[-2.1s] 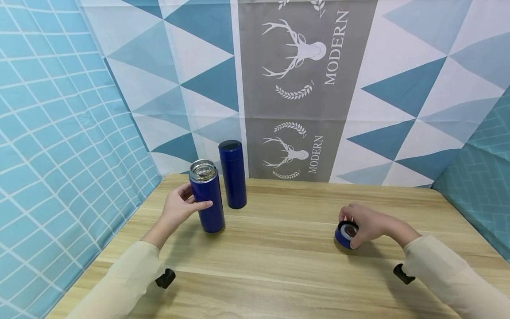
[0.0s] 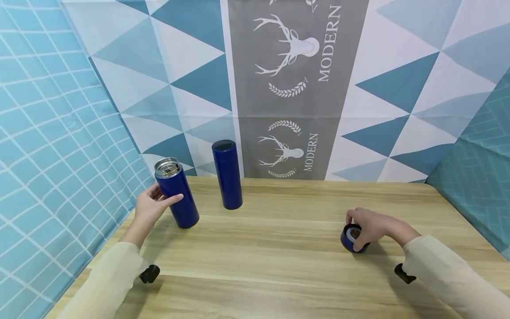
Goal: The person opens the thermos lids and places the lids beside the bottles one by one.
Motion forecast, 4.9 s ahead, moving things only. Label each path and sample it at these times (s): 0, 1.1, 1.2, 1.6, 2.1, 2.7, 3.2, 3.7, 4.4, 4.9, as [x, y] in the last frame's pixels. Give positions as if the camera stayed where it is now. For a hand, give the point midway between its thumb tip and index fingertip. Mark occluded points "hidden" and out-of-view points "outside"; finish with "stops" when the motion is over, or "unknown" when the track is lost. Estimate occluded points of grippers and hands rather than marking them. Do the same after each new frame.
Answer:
left hand: [166, 188] [164, 181] [163, 180] [163, 182] [167, 200] [175, 214] [186, 220] [208, 213] [218, 195] [221, 188]
right hand: [349, 241] [347, 239] [346, 238] [345, 235] [343, 228] [342, 228] [336, 226] [330, 220] [323, 210] [319, 202]

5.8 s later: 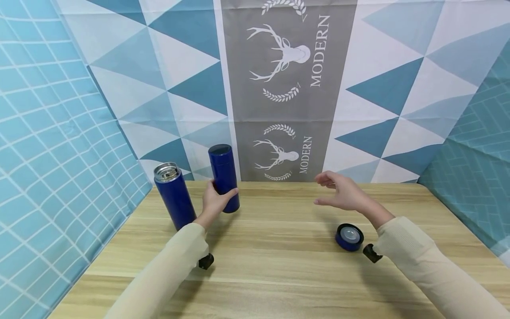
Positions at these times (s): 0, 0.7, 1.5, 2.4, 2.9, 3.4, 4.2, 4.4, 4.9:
blue thermos bottle: [226, 182] [225, 184] [237, 191] [254, 200] [262, 207] [270, 216] [280, 229] [281, 232] [282, 235]
blue and black thermos lid: [221, 152] [221, 154] [235, 159] [255, 164] [263, 170] [269, 176] [282, 188] [284, 191] [283, 196]
left hand: [222, 185] [222, 186] [234, 194] [251, 202] [259, 209] [266, 217] [278, 230] [279, 233] [280, 238]
right hand: [313, 191] [310, 194] [309, 196] [305, 188] [306, 185] [296, 181] [279, 189] [274, 193] [272, 202]

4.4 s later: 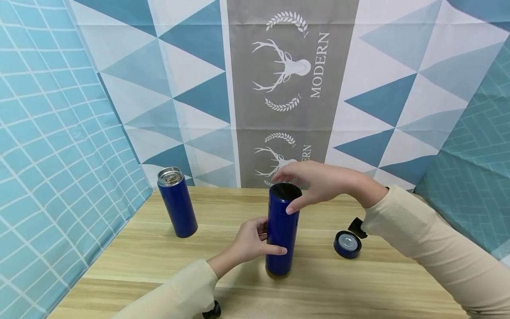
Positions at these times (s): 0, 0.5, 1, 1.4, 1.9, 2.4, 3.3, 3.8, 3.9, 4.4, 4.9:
blue and black thermos lid: [285, 195] [285, 200] [281, 204] stops
left hand: [279, 237] [280, 242] [278, 248] [277, 250] [276, 246] [278, 234] [278, 240] stops
right hand: [276, 198] [273, 206] [272, 214] [273, 216] [271, 217] [269, 213] [269, 216] [269, 217] [268, 217] [270, 217] [266, 214]

